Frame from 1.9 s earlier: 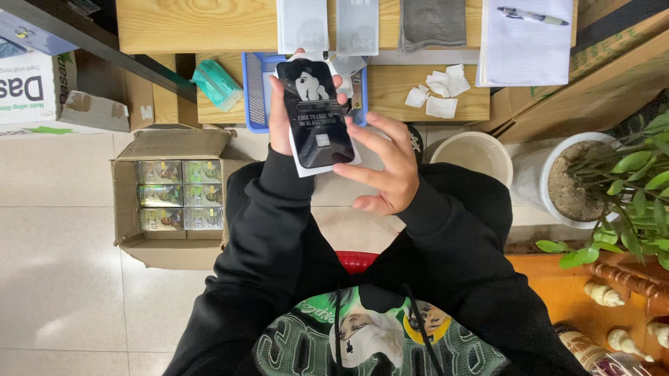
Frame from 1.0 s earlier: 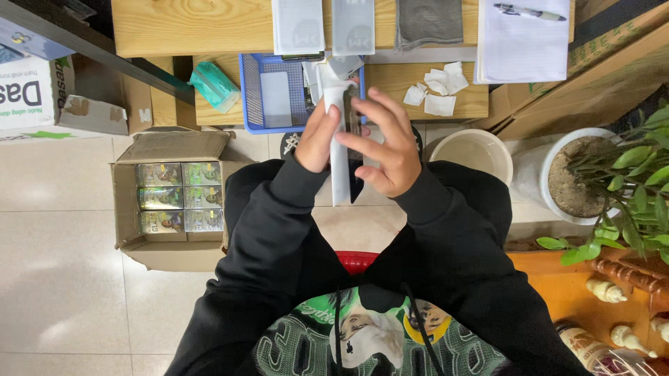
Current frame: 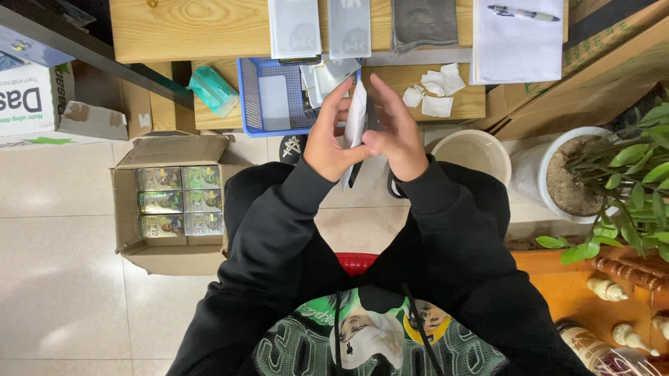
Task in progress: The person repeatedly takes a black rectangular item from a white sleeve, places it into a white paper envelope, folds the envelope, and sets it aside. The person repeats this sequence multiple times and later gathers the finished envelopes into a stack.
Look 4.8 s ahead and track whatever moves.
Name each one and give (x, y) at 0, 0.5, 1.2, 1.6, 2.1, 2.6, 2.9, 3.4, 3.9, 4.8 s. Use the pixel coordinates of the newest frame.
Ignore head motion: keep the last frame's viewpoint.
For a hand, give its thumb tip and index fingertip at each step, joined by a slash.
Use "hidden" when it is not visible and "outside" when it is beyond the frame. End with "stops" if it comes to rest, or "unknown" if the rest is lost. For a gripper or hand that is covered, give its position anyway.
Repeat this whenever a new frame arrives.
black screen protector: (362, 146) (407, 126) (395, 133) (394, 131) (393, 131) (386, 141) (387, 141) (403, 131) (422, 101) (417, 104)
white paper sleeve: (354, 127) (327, 131) (343, 137) (344, 139) (346, 133) (346, 122) (347, 130) (356, 133) (351, 129) (359, 130)
left hand: (381, 155)/(347, 85) (331, 124)/(342, 93) (362, 140)/(362, 97) (365, 139)/(359, 92) (361, 136)/(369, 104) (349, 123)/(355, 118) (356, 131)/(359, 129) (356, 127)/(364, 119) (353, 130)/(362, 121) (353, 141)/(364, 126)
right hand: (363, 140)/(377, 83) (453, 91)/(406, 73) (441, 101)/(393, 79) (439, 93)/(397, 71) (429, 108)/(399, 75) (404, 136)/(385, 81) (397, 132)/(386, 83) (438, 106)/(417, 67) (490, 85)/(467, 63) (460, 84)/(461, 72)

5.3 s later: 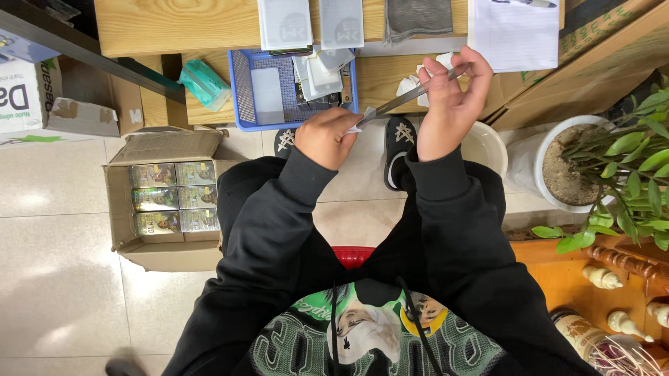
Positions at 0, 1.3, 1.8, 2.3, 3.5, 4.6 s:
black screen protector: (410, 96) (368, 99) hidden hidden hidden hidden
white paper sleeve: (360, 122) (355, 146) (347, 150) (355, 141) (354, 100) (338, 84)
left hand: (350, 135)/(361, 120) (363, 125)/(355, 141) (348, 116)/(347, 120) (371, 136)/(361, 121) (349, 111)/(311, 96) (308, 92)/(285, 64)
right hand: (441, 76)/(461, 59) (382, 101)/(381, 70) (354, 133)/(349, 106) (369, 115)/(364, 96) (354, 108)/(397, 97) (358, 128)/(390, 57)

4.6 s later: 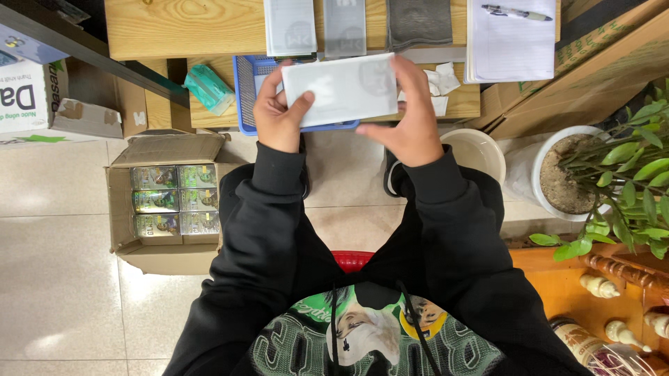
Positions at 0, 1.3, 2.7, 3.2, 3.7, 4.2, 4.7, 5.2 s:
white paper sleeve: (341, 90) (352, 99) (295, 32) (290, 23) (296, 19) (289, 8) stops
left hand: (312, 96)/(290, 69) (328, 104)/(311, 89) (279, 47)/(270, 20) (271, 21)/(278, 2) (294, 16)/outside (296, 56)/(295, 65) (311, 43)/(305, 67) (313, 50)/(314, 62)
right hand: (360, 133)/(392, 64) (378, 104)/(391, 96) (383, 124)/(377, 129) (370, 131)/(367, 137) (360, 116)/(360, 122) (353, 40)/(353, 55) (363, 44)/(363, 50) (342, 44)/(368, 59)

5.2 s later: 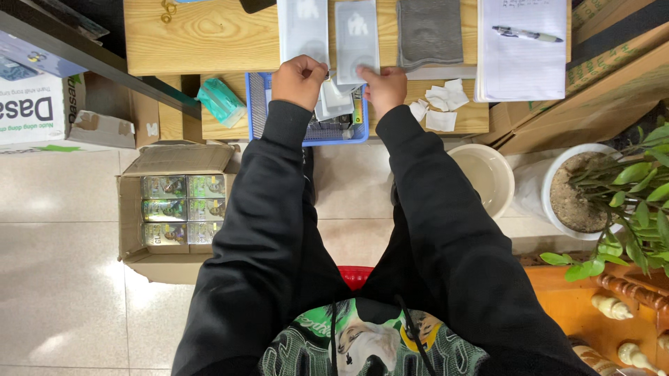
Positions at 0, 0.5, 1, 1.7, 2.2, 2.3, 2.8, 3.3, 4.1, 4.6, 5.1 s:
white paper sleeve: (358, 42) (358, 46) (375, 55) (340, 130) (347, 137) (352, 139) (395, 194) (398, 207) (402, 218) (388, 224) (364, 222)
black screen protector: hidden hidden hidden hidden (346, 73) (350, 71) (413, 132) (423, 152) (472, 133) (422, 165) (381, 156)
left hand: (327, 68)/(327, 79) (319, 66)/(318, 79) (332, 67)/(329, 65) (301, 114)/(363, 105) (317, 125)/(379, 129) (322, 129)/(385, 135) (369, 168)/(423, 189) (391, 179)/(430, 210) (398, 211)/(430, 216) (385, 168)/(435, 188) (350, 149)/(408, 161)
right hand: (355, 63)/(380, 77) (362, 78)/(373, 74) (380, 88)/(388, 82) (357, 159)/(358, 175) (356, 175)/(354, 180) (359, 174)/(355, 178) (454, 137)/(406, 109) (432, 150)/(429, 155) (539, 104)/(501, 83) (480, 110)/(430, 113) (432, 115)/(443, 87)

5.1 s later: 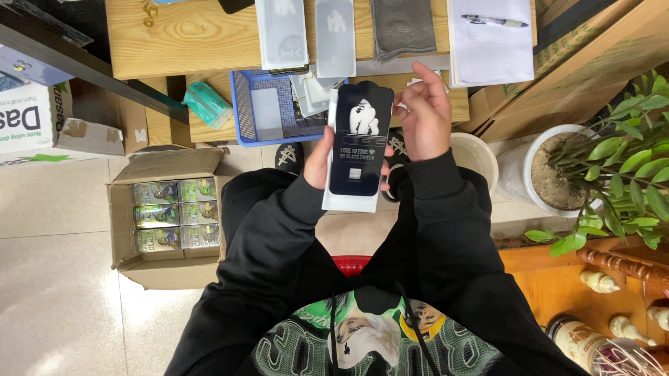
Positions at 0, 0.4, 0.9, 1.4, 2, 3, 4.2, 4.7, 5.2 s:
white paper sleeve: (345, 201) (341, 197) (334, 194) (296, 176) (322, 200) (327, 199) (323, 175) (296, 151) (308, 154)
black screen protector: (360, 139) (355, 136) (349, 136) (305, 106) (355, 152) (351, 154) (313, 112) (272, 92) (290, 99)
left hand: (329, 133)/(386, 142) (328, 132)/(381, 141) (330, 129)/(362, 119) (271, 101)/(333, 103) (337, 136)/(374, 156) (340, 136)/(374, 165) (282, 103)/(332, 89) (235, 93)/(274, 64) (254, 93)/(303, 79)
right hand: (406, 98)/(414, 71) (399, 127)/(401, 81) (361, 159)/(349, 113) (311, 214)/(291, 176) (376, 152)/(365, 102) (357, 165)/(357, 108) (356, 151)/(341, 110) (339, 162)/(322, 137) (335, 176)/(321, 138)

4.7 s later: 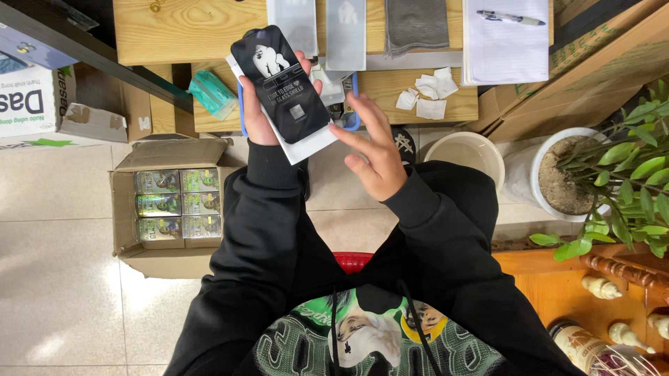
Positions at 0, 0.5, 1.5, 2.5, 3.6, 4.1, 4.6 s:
white paper sleeve: (303, 146) (315, 149) (326, 156) (354, 146) (326, 185) (322, 195) (329, 192)
black screen protector: (280, 85) (300, 92) (315, 100) (367, 146) (354, 127) (362, 150) (361, 139)
left hand: (242, 85)/(284, 56) (263, 85)/(313, 72) (284, 88)/(333, 82) (379, 178)/(365, 93) (323, 107)/(361, 111) (347, 136)/(384, 160) (348, 131)/(380, 115)
right hand: (348, 159)/(331, 133) (343, 174)/(330, 134) (340, 187)/(322, 150) (396, 146)/(369, 110) (345, 180)/(325, 143) (395, 146)/(383, 99) (386, 139)/(397, 86)

